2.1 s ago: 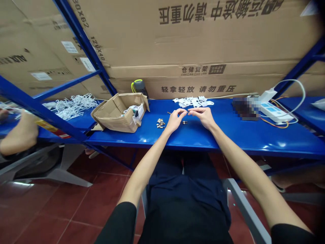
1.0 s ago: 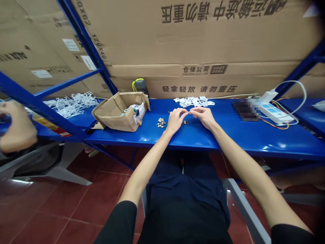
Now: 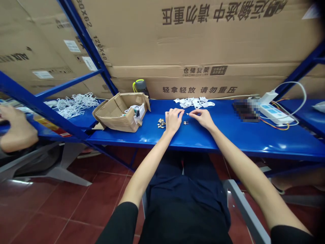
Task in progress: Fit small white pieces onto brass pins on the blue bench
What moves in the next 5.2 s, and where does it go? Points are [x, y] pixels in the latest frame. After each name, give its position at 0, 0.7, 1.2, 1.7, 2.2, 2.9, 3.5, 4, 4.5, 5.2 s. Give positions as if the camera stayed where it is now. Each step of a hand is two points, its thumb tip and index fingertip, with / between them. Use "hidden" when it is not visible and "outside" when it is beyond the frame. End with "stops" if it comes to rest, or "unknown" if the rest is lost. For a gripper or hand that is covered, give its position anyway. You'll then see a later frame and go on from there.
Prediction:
brass pin: hidden hidden hidden hidden [179, 117] [185, 113] [186, 113] stops
small white piece: hidden hidden hidden hidden [209, 112] [195, 112] [188, 114] stops
left hand: [183, 112]/[185, 112] [173, 118]/[176, 114] [173, 117]/[176, 113] [174, 117]/[180, 114] [177, 115]/[179, 115] [183, 113]/[184, 113] [185, 112]/[186, 112] [185, 112]/[185, 111] [186, 112]/[186, 111] [187, 114]/[188, 110]
right hand: [189, 114]/[189, 116] [187, 119]/[186, 120] [204, 113]/[203, 111] [206, 114]/[202, 112] [212, 114]/[209, 112] [196, 113]/[193, 112] [188, 115]/[188, 112] [189, 114]/[189, 112] [189, 114]/[189, 112] [188, 115]/[189, 115]

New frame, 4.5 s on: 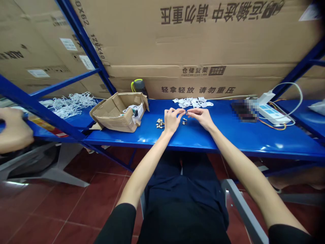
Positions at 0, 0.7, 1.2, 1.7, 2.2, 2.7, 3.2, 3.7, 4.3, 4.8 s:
brass pin: [185, 113] [186, 114] [186, 115] [187, 117] stops
left hand: [184, 112]/[185, 111] [185, 114]/[187, 110] [185, 115]/[187, 112] [179, 117]/[184, 118] [183, 117]/[183, 119] stops
right hand: [188, 114]/[187, 112] [187, 115]/[188, 115] [187, 115]/[187, 117] [189, 117]/[188, 118] [188, 118]/[188, 118] [187, 120]/[185, 120] [187, 119]/[186, 120] [185, 120]/[185, 121] [185, 118]/[185, 119] [186, 117]/[185, 118]

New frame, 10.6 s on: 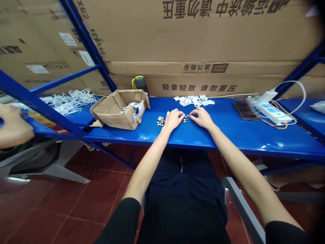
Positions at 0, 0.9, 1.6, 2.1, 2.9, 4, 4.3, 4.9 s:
left hand: [184, 114]/[184, 116] [185, 116]/[185, 117] [184, 116]/[184, 117] [179, 113]/[182, 113] [187, 133]/[182, 123] [182, 136]/[180, 126] stops
right hand: [190, 116]/[189, 116] [188, 117]/[188, 117] [187, 117]/[187, 118] [189, 116]/[188, 117] [189, 134]/[194, 123] [190, 135]/[193, 125] [191, 135]/[193, 125] [189, 117]/[188, 119]

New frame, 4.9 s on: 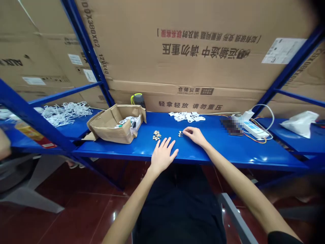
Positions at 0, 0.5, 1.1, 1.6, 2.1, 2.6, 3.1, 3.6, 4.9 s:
left hand: [177, 150]/[175, 141] [177, 150]/[175, 141] [177, 149]/[175, 141] [175, 144]/[174, 142] [175, 143]/[175, 140] [174, 143]/[174, 139] [174, 142]/[174, 139] [174, 143]/[174, 139] outside/[195, 243]
right hand: [183, 132]/[183, 134] [182, 133]/[182, 134] [183, 133]/[182, 134] [184, 129]/[182, 129] [186, 129]/[181, 129] [195, 123]/[191, 123] [194, 125]/[188, 125] [203, 120]/[209, 123] [193, 125]/[192, 127]

